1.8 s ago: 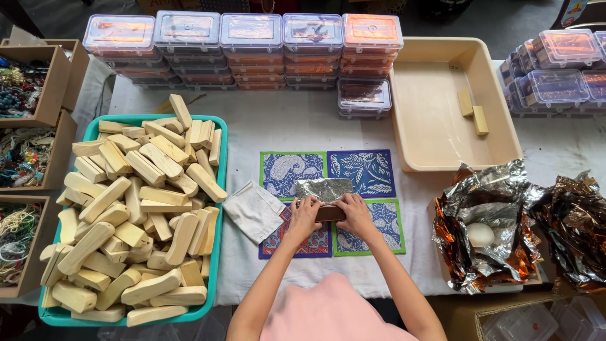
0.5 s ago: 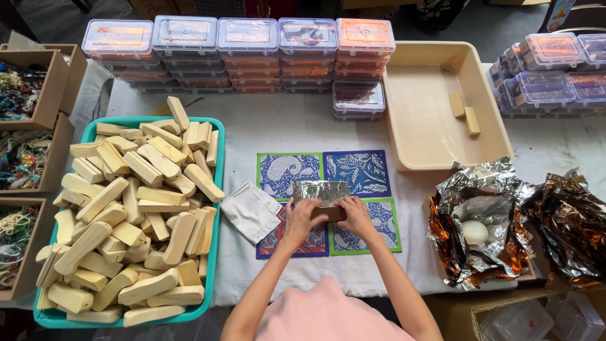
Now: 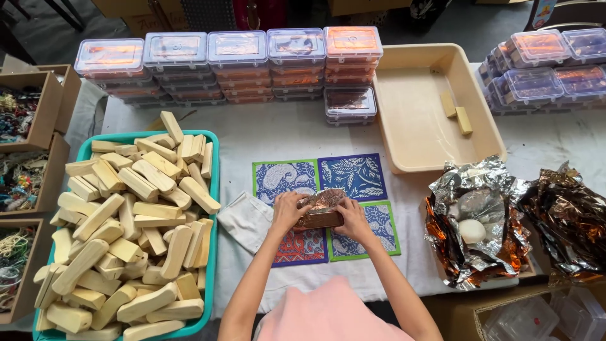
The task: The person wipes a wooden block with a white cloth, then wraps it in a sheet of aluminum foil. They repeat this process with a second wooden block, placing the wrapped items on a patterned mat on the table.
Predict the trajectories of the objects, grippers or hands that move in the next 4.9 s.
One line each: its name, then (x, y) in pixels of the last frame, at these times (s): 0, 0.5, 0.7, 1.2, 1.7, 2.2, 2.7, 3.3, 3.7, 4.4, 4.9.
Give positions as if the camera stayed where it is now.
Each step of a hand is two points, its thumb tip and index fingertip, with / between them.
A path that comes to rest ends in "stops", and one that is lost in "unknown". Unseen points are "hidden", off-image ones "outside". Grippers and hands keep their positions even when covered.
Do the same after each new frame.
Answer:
left hand: (311, 210)/(306, 191) (318, 219)/(316, 199) (319, 216)/(316, 201) (318, 217)/(318, 210) (316, 231)/(318, 219) (312, 221)/(317, 214) (306, 223)/(314, 214) (315, 227)/(315, 216) stops
right hand: (335, 230)/(333, 210) (333, 229)/(332, 209) (330, 228)/(337, 206) (340, 216)/(332, 200) (339, 219)/(332, 213) (334, 223)/(333, 213) (332, 217)/(332, 209) (344, 206)/(352, 209) (343, 204)/(354, 187) (350, 210)/(348, 206) (353, 205)/(351, 202)

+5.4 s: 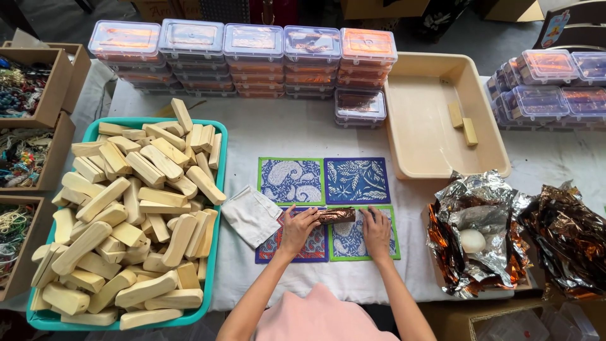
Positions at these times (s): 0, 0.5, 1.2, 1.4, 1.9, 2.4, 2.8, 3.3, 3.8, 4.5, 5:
copper foil-wrapped block: (329, 217) (310, 171) (300, 175) stops
small pale wooden block: (470, 132) (470, 132) (470, 132) (470, 132) (470, 132) (470, 132) (470, 132) (470, 132) (466, 118) (404, 159) (404, 159)
small pale wooden block: (455, 115) (455, 115) (455, 115) (455, 115) (455, 115) (455, 115) (455, 115) (455, 115) (455, 115) (464, 120) (438, 137)
left hand: (319, 222)/(319, 213) (301, 175)/(298, 170) (284, 171)/(283, 172) (284, 195)/(278, 184) (310, 237)/(304, 218) (310, 235)/(305, 218) (329, 221)/(323, 210) (353, 216)/(346, 201) (354, 215)/(349, 202) stops
right hand: (363, 217)/(362, 208) (363, 218)/(361, 207) (362, 218)/(361, 208) (362, 220)/(361, 209) (342, 228)/(350, 215) (322, 262)/(321, 240) (378, 207)/(376, 200) (455, 147)/(469, 134) (446, 133)/(456, 114) (446, 143)/(459, 123) (436, 145)/(444, 124)

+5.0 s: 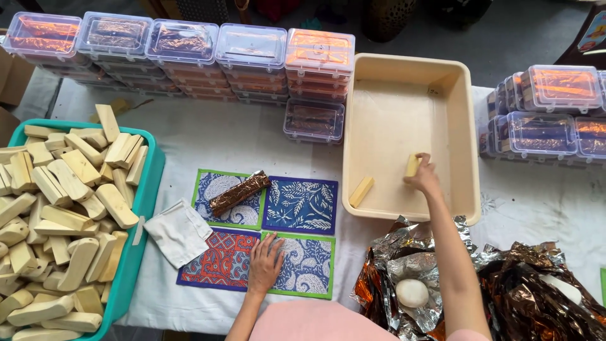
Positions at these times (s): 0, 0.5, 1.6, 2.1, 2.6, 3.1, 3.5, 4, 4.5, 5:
small pale wooden block: (361, 191) (356, 195) (231, 279) (211, 294) (190, 304) (163, 304) (138, 318) stops
small pale wooden block: (412, 168) (365, 176) (260, 265) (245, 282) (235, 287) (221, 277) (209, 285) (181, 302) (166, 310) (166, 310)
white cloth: (178, 232) (178, 232) (178, 232) (178, 232) (178, 232) (178, 232) (178, 232) (178, 232) (245, 293) (248, 272)
left hand: (284, 252)/(282, 237) (281, 256)/(279, 242) (249, 280)/(250, 266) (251, 283)/(246, 264) (247, 284)/(246, 264) (238, 276)/(239, 255) (226, 269)/(224, 253) (186, 249)/(181, 246) (227, 297)/(232, 291) (224, 276)/(221, 253)
right hand: (406, 178)/(420, 154) (353, 188)/(363, 170) (269, 267)/(270, 251) (260, 272)/(279, 251) (254, 272)/(264, 255) (250, 263)/(260, 247) (246, 267)/(261, 250) (233, 281)/(245, 262) (258, 289)/(263, 253) (256, 280)/(265, 262)

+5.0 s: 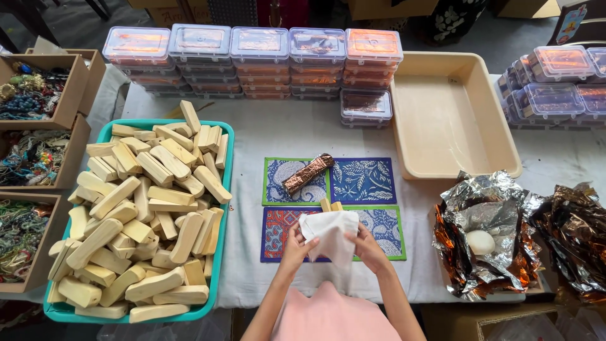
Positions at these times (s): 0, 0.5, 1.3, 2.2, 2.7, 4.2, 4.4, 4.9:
small pale wooden block: (336, 207) (336, 207) (336, 207) (336, 207) hidden (335, 203) (325, 217) (358, 236)
white cloth: (329, 234) (332, 221) (335, 232) (395, 225) (343, 209) (334, 231) (337, 240) (354, 217)
left hand: (313, 235)/(301, 220) (308, 227)/(294, 209) (315, 234)/(316, 224) (351, 255)/(350, 242) (339, 258)/(341, 250) (330, 233)/(315, 207) (325, 216)/(317, 200) (356, 247)/(354, 230)
right hand: (347, 231)/(346, 220) (353, 234)/(352, 216) (356, 233)/(361, 216) (377, 220)/(366, 207) (335, 217)/(340, 201) (341, 215)/(332, 211) (342, 218)/(331, 221) (372, 210)/(357, 208)

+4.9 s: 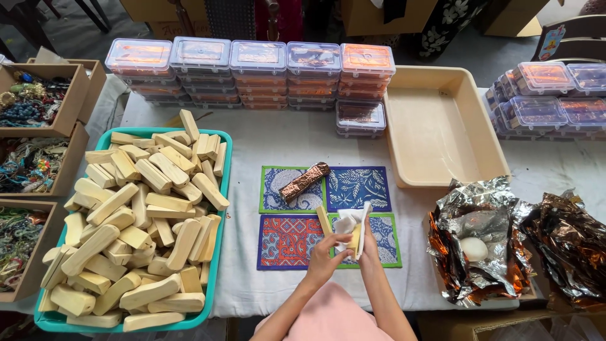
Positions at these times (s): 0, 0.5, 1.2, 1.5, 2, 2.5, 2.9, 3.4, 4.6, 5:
small pale wooden block: (355, 241) (338, 205) (357, 244) (344, 225) (331, 230) (355, 239) (337, 223) (328, 224) (345, 235) (332, 222)
white cloth: (350, 224) (332, 232) (359, 224) (338, 234) (336, 242) (360, 226) (332, 233) (337, 243) (345, 225) (328, 239)
left hand: (353, 253)/(351, 236) (336, 242)/(316, 212) (350, 249)/(349, 238) (346, 246)/(325, 216) (325, 229)/(317, 212) (356, 257)/(351, 239) (345, 243)/(316, 214) (330, 228)/(318, 211) (334, 238)/(333, 227) (338, 240)/(319, 214)
right hand: (368, 217)/(353, 215) (340, 218)/(335, 212) (379, 217)/(364, 218) (352, 220)/(340, 215) (349, 220)/(339, 221) (365, 220)/(352, 220) (344, 223)/(331, 219) (349, 221)/(339, 221) (357, 216)/(350, 213) (342, 225)/(334, 219)

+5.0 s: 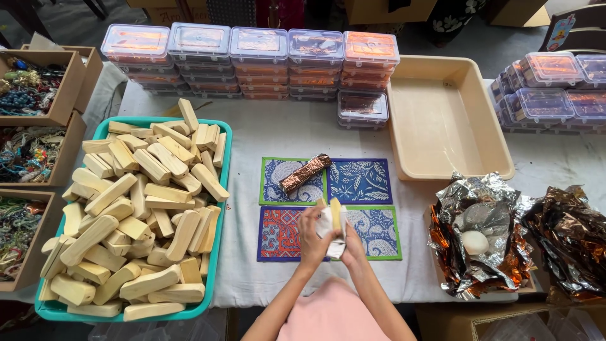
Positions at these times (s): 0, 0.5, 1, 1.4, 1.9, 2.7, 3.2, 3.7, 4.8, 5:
small pale wooden block: (320, 204) (320, 204) (320, 204) (320, 204) (320, 204) (325, 215) (324, 209) (341, 212) (346, 223) (356, 234)
small pale wooden block: (335, 215) (340, 226) (334, 219) (330, 218) (358, 234) (342, 208) stops
white cloth: (330, 232) (344, 232) (328, 226) (332, 237) (352, 226) (350, 222) (378, 229) (352, 220) (352, 221) (352, 214)
left hand: (341, 234)/(322, 208) (329, 224)/(330, 217) (350, 242)/(313, 204) (329, 227)/(315, 199) (358, 251)/(350, 227) (324, 225)/(315, 213) (327, 228)/(324, 220) (336, 225)/(330, 211) (337, 221)/(342, 213) (357, 245)/(352, 224)
right hand: (345, 219)/(336, 213) (356, 215)/(350, 212) (344, 219)/(333, 212) (341, 219)/(332, 218) (366, 219)/(353, 216) (355, 230)/(353, 210) (401, 228)/(388, 214) (371, 214)/(355, 206) (359, 211)/(353, 208) (363, 209)/(354, 206)

